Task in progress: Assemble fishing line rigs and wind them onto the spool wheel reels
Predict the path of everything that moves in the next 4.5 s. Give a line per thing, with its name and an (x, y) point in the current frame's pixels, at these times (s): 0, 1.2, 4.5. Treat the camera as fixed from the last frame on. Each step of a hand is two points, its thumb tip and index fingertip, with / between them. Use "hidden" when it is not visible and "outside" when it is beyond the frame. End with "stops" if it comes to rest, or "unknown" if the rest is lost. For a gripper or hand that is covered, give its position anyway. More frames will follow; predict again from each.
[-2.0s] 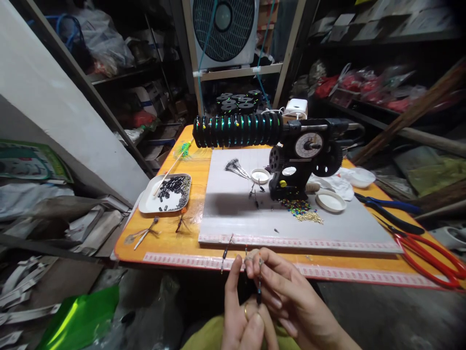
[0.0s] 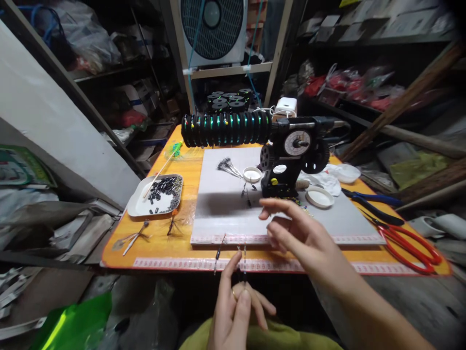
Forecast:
fishing line rig with black sinker: (245, 273) (233, 243) (233, 243)
fishing line rig with black sinker: hidden (275, 241) (264, 237)
left hand: (242, 286)/(230, 250) (280, 252)/(297, 296) (266, 242)/(274, 252)
right hand: (268, 224)/(260, 204) (276, 188)/(285, 216) (267, 175)/(275, 205)

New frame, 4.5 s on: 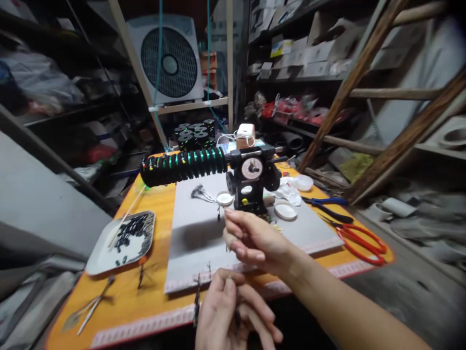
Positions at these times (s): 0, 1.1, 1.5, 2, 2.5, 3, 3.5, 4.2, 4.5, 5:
fishing line rig with black sinker: (232, 272) (229, 293) (230, 295) (223, 259) (231, 302) (224, 263) (225, 290) (231, 315) (227, 299) (223, 296)
left hand: (236, 277)/(246, 285) (228, 300)/(243, 322) (232, 304)/(246, 330) (226, 259)/(235, 231) (234, 247)/(244, 256) (229, 253)/(238, 268) (227, 277)/(244, 301) (226, 285)/(245, 312) (228, 290)/(245, 308) (226, 289)/(242, 305)
right hand: (225, 207)/(238, 234) (225, 216)/(242, 238) (225, 214)/(242, 238) (227, 223)/(217, 249) (230, 209)/(238, 228) (226, 208)/(238, 236) (221, 209)/(236, 231) (222, 211)/(234, 233) (224, 209)/(234, 231) (225, 213)/(219, 232)

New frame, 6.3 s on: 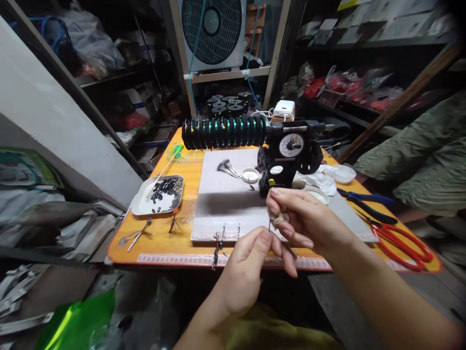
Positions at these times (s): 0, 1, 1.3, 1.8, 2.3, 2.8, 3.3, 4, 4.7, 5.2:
fishing line rig with black sinker: (270, 230) (266, 269) (260, 251) (263, 220) (260, 240) (257, 245) (260, 251) (260, 222) (274, 222) (272, 248)
left hand: (268, 227)/(278, 257) (260, 252)/(284, 282) (261, 228)/(277, 219) (261, 216)/(273, 233) (257, 233)/(276, 249) (257, 247)/(276, 267) (256, 250)/(278, 269) (269, 233)/(268, 200) (276, 217)/(270, 230) (268, 235)/(280, 250)
right hand: (269, 190)/(275, 212) (266, 191)/(272, 211) (269, 190)/(255, 203) (267, 184)/(258, 201) (259, 176)/(272, 197) (262, 179)/(271, 198) (264, 178)/(273, 197) (272, 177)/(265, 199) (264, 179)/(269, 205) (264, 181)/(267, 206)

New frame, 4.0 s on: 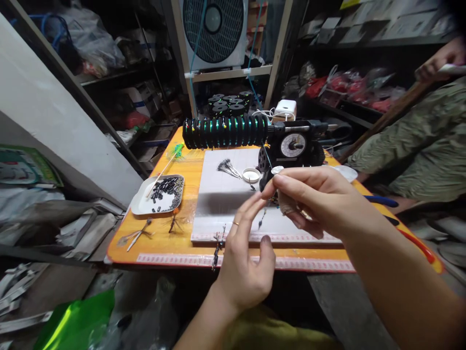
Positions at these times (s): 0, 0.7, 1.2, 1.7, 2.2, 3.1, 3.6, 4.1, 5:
fishing line rig with black sinker: (261, 223) (275, 224) (273, 249) (248, 249) (252, 259) (257, 239) stops
fishing line rig with black sinker: hidden hidden hidden hidden hidden hidden (272, 214) (276, 261) (277, 258)
left hand: (270, 234)/(269, 200) (277, 218)/(271, 231) (269, 236)/(281, 251) (246, 251)/(256, 249) (249, 261)/(264, 272) (239, 268)/(232, 245) (281, 215)/(289, 229) (268, 247)/(313, 273) (286, 264)/(304, 247)
right hand: (274, 178)/(267, 200) (265, 180)/(270, 205) (265, 181)/(269, 207) (259, 225)/(261, 233) (256, 224)/(259, 235) (259, 181)/(258, 192) (289, 183)/(281, 202) (279, 188)/(278, 209) (279, 192)/(274, 214)

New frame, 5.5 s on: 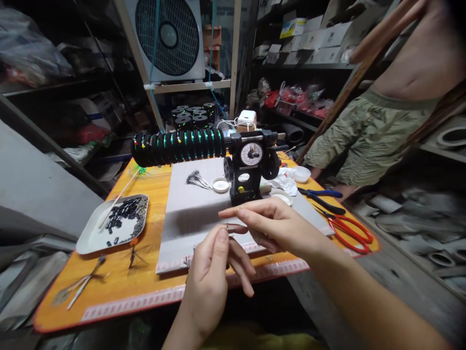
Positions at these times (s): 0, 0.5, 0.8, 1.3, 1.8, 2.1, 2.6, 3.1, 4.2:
fishing line rig with black sinker: (230, 228) (234, 235) (237, 273) (229, 272) (227, 270) (227, 272) (224, 264) (228, 267) (236, 264)
left hand: (228, 228)/(246, 243) (237, 233)/(247, 262) (236, 254)/(256, 277) (225, 273)/(251, 295) (229, 269)/(248, 282) (226, 274)/(243, 289) (223, 265)/(237, 281) (223, 268)/(239, 288) (226, 239)/(232, 229)
right hand: (236, 212)/(218, 219) (226, 188)/(241, 214) (226, 182)/(244, 205) (224, 245)/(212, 242) (224, 269)/(226, 274) (226, 268)/(228, 274) (225, 265)/(226, 268) (227, 269)/(227, 272) (238, 259)/(241, 265)

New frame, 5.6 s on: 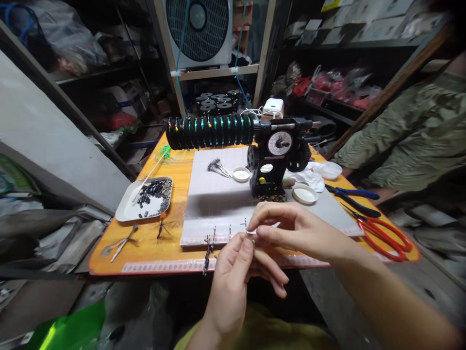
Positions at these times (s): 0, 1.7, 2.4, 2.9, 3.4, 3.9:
row of black spool reels with green line: (210, 131) (205, 128) (213, 129) (216, 129) (210, 128) (220, 131)
fishing line rig with black sinker: (230, 233) (230, 233) (224, 227) (227, 174) (224, 178) (229, 164)
fishing line rig with black sinker: hidden (246, 228) (243, 203) (232, 164) (233, 167) (236, 158)
fishing line rig with black sinker: (251, 233) hidden (235, 225) (239, 175) (241, 168) (242, 158)
left hand: (249, 236)/(269, 249) (237, 238)/(245, 228) (210, 94)/(209, 106) (222, 99)/(220, 114) (220, 85)/(214, 94) (226, 94)/(223, 106)
right hand: (256, 231)/(252, 234) (226, 100)/(235, 124) (216, 116)/(228, 132) (220, 113)/(224, 113) (218, 118)/(228, 130) (222, 123)/(224, 121)

